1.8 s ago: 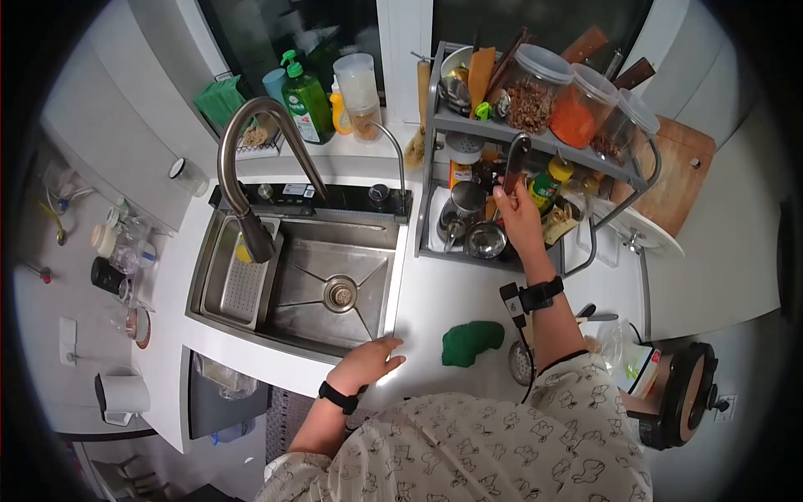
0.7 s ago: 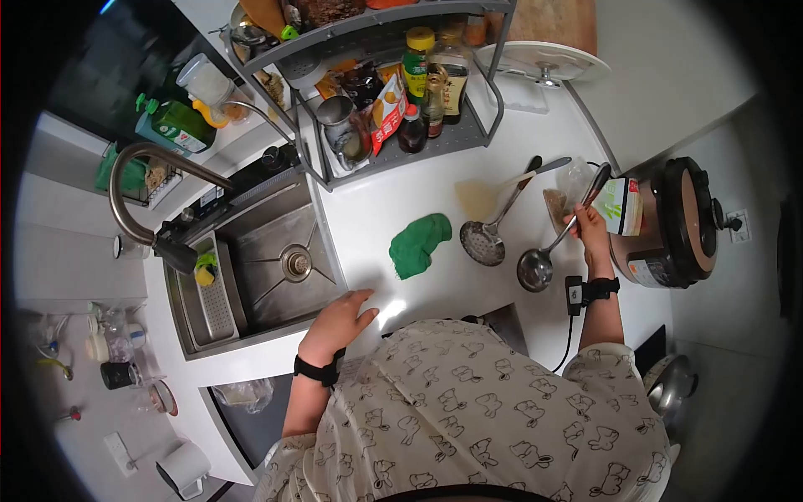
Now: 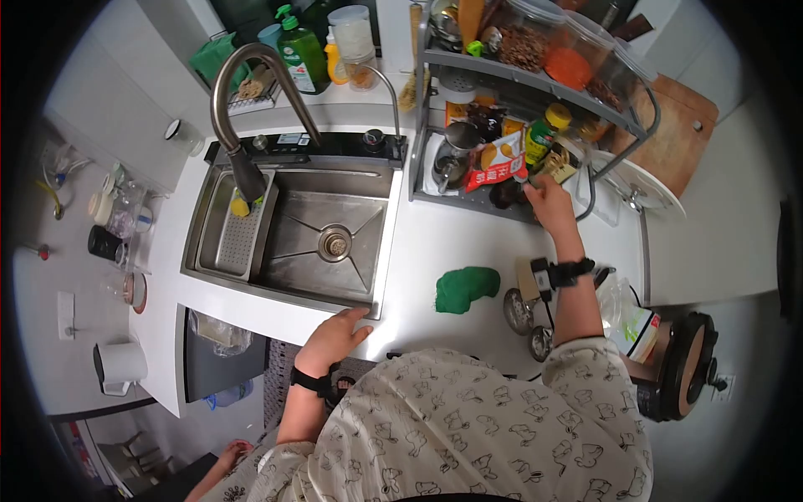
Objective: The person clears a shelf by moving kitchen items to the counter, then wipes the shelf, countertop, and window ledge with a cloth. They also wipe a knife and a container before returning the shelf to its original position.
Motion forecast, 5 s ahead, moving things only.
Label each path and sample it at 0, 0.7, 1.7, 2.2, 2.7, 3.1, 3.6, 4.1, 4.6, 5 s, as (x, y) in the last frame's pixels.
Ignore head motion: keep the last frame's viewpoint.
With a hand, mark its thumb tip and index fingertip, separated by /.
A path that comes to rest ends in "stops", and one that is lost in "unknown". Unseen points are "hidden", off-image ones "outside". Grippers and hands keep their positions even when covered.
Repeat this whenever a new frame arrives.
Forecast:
red and white spice packet: (497, 162) (514, 148) (398, 307) (396, 306) (440, 296) (433, 305) (410, 285) (418, 288) (434, 318) (504, 362)
dark packet with yellow clip: (486, 122) (486, 122) (486, 122) (490, 119) (519, 183) (431, 259) (395, 262) (404, 268) (432, 298) (511, 323)
orange seasoning packet: (457, 114) (457, 114) (457, 114) (457, 114) (457, 114) (457, 114) (479, 122) (484, 123) (413, 278) (532, 336)
left hand: (369, 328)/(364, 311) (373, 329)/(368, 311) (363, 305)/(363, 302) (363, 300)/(361, 294) (395, 298)/(400, 288) (395, 293)/(393, 288) (366, 270)/(361, 262) (373, 276)/(369, 268) (414, 313)/(410, 304) (453, 349)/(478, 310)
right hand: (525, 187)/(534, 183) (536, 150)/(543, 152) (487, 128)/(487, 101) (499, 113)/(497, 110) (540, 181)/(543, 172) (428, 267)/(435, 258) (494, 132)/(490, 129) (501, 118)/(507, 118) (424, 332)/(448, 285) (526, 361)/(543, 349)

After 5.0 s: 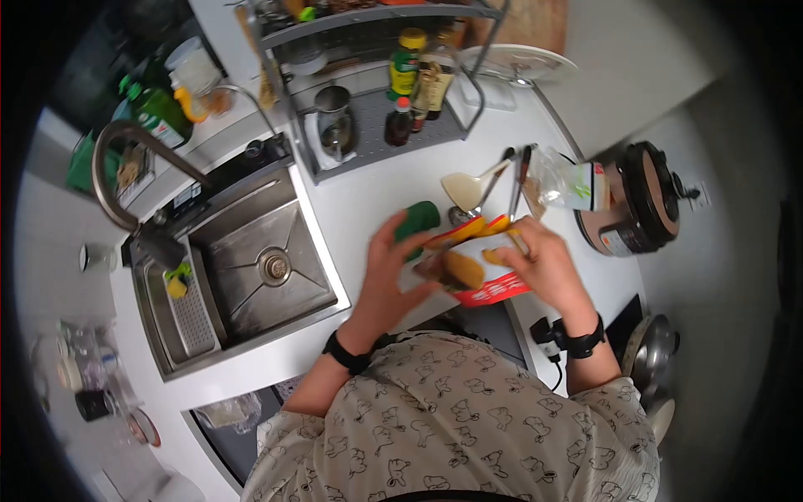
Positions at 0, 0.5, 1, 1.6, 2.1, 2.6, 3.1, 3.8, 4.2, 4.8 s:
red and white spice packet: (483, 272) (576, 247) hidden hidden (554, 275) stops
dark packet with yellow clip: (467, 233) (574, 217) hidden hidden hidden hidden hidden hidden hidden hidden
orange seasoning packet: (492, 227) (591, 221) stops
small dark bottle with red cap: (399, 123) (399, 123) (399, 123) (396, 127) (568, 179) (605, 281) (597, 266) stops
slim glass bottle with gold cap: (422, 100) (422, 100) (422, 100) (422, 100) (422, 100) (422, 100) (422, 100) (419, 102) (424, 103) (604, 212)
left hand: (429, 284)/(429, 234) (296, 348)/(281, 330) (315, 431)/(285, 417) (368, 321)/(354, 294) (367, 232)/(362, 210) (337, 359)/(338, 354) (313, 388)/(314, 383) (291, 400)/(293, 396) (257, 391)/(259, 388) (332, 378)/(334, 379)
right hand: (502, 255)/(510, 235) (593, 233)/(595, 219) (486, 122)/(486, 98) (404, 118)/(403, 104) (586, 181)/(597, 171) (615, 278)/(625, 279) (608, 265)/(614, 268) (415, 87)/(439, 79) (429, 86)/(444, 72) (633, 209)/(651, 196)

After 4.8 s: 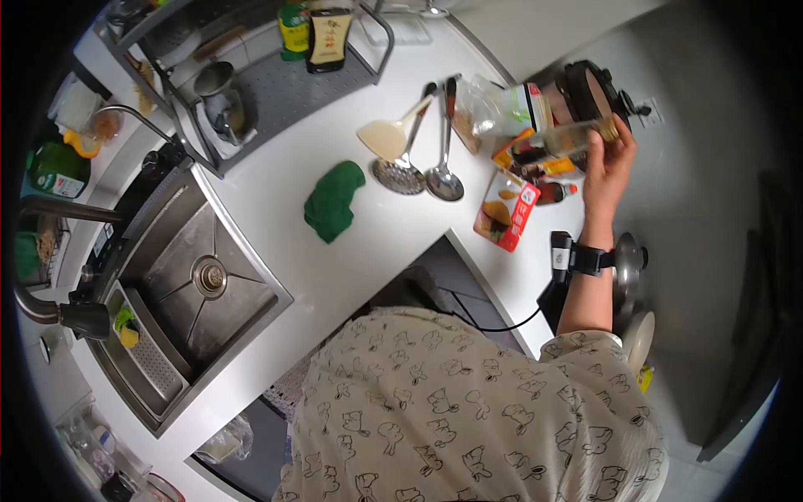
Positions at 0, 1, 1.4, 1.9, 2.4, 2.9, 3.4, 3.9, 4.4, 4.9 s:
slim glass bottle with gold cap: (562, 141) (567, 213) (563, 215) (553, 213) stops
large dark bottle with cream label: (329, 35) (329, 35) (329, 35) (329, 35) (327, 26) (340, 34) (474, 23) (472, 34) (470, 38) (464, 13)
glass oil jug with steel lid: (222, 100) (222, 100) (222, 100) (222, 100) (224, 97) (221, 95) (284, 72) (421, 71) (421, 64) (397, 77)
left hand: (302, 380)/(305, 379) (277, 413)/(278, 415) (214, 317)/(197, 290) (227, 171)/(212, 159) (239, 119)/(223, 125) (231, 113)/(242, 122) (281, 101)/(289, 113) (412, 91)/(410, 101) (425, 83)/(414, 91) (285, 116)/(274, 107)
right hand: (595, 134)/(613, 118) (583, 208)/(593, 203) (581, 210)/(595, 203) (600, 180)/(618, 170) outside (369, 1)/outside (516, 2)/outside (497, 16)/(504, 6) (493, 14)/(498, 3) outside

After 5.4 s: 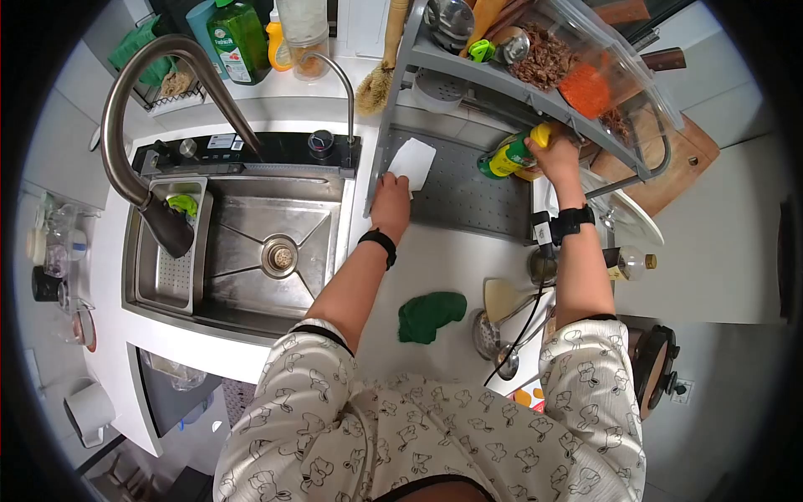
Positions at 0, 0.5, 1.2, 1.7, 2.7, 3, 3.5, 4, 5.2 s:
folded white paper towel: (412, 163) (428, 229) hidden hidden hidden hidden hidden hidden hidden
green bottle with yellow cap: (513, 153) (552, 235) (542, 267) (550, 262) stops
clear bottle with yellow label: (529, 171) (529, 171) (529, 171) (541, 164) (564, 333) (560, 336) (563, 317) stops
green cleaning cloth: (430, 315) (430, 315) (430, 315) (430, 315) (430, 315) (430, 315) (430, 315) (443, 300) (382, 133)
left hand: (402, 196)/(402, 187) (403, 263)/(403, 256) (365, 245)/(355, 229) (379, 196)/(371, 183) (380, 191)/(376, 188) (381, 191)/(376, 189) (382, 195)/(375, 185) (394, 169)/(376, 132) (389, 170)/(380, 141)
right hand: (526, 140)/(543, 132) (581, 241)/(604, 220) (562, 254)/(586, 216) (567, 145)/(579, 133) (604, 345)/(612, 337) (591, 345)/(596, 338) (580, 339)/(597, 319) (450, 301)/(465, 278) (388, 139)/(387, 139)

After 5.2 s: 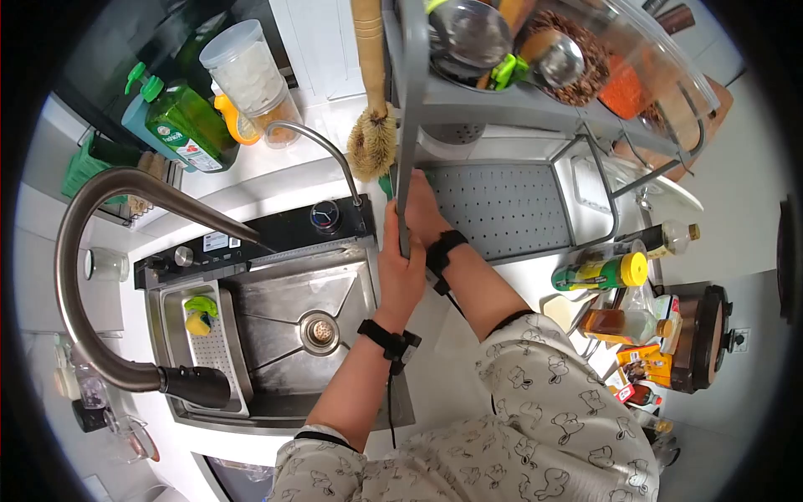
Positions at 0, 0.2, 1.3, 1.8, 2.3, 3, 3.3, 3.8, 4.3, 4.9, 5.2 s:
green cleaning cloth: (388, 183) (410, 183) (508, 188) (494, 230) (419, 202) (525, 170) (488, 174) (448, 180) (542, 180) (550, 217) (549, 234)
right hand: (398, 188)/(396, 188) (399, 202)/(399, 204) (510, 197)/(512, 177) (513, 243)/(494, 217) (432, 208)/(422, 182) (536, 174)/(536, 170) (494, 177)/(493, 181) (460, 183)/(444, 172) (551, 170)/(546, 165) (559, 202)/(558, 204) (562, 226)/(563, 227)

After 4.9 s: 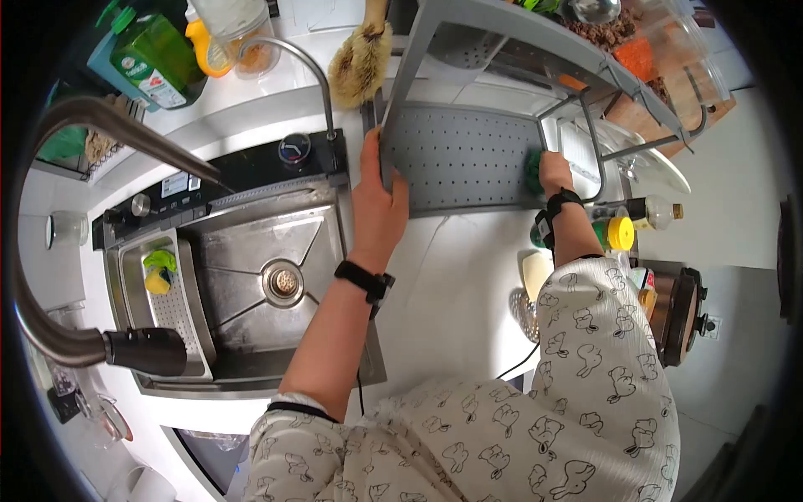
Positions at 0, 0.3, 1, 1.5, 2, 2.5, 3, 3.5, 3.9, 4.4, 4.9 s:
green cleaning cloth: (533, 172) (532, 189) (508, 202) (414, 225) (489, 221) (447, 251) (543, 141) (524, 117) (422, 126) (372, 124) (399, 134)
left hand: (390, 166)/(371, 127) (394, 174)/(373, 130) (390, 175)/(372, 133) (395, 174)/(372, 127) (377, 209)/(380, 186) (444, 238)/(438, 221) (410, 160)/(392, 149) (392, 152)/(371, 138) (382, 161)/(374, 138) (376, 158)/(373, 139) (378, 158)/(372, 131)
right hand: (545, 158)/(543, 160) (546, 182)/(547, 184) (523, 194)/(516, 185) (422, 211)/(412, 195) (517, 215)/(492, 209) (497, 238)/(459, 234) (552, 131)/(553, 131) (525, 121)/(526, 111) (429, 115)/(427, 101) (378, 127)/(368, 119) (396, 140)/(388, 130)

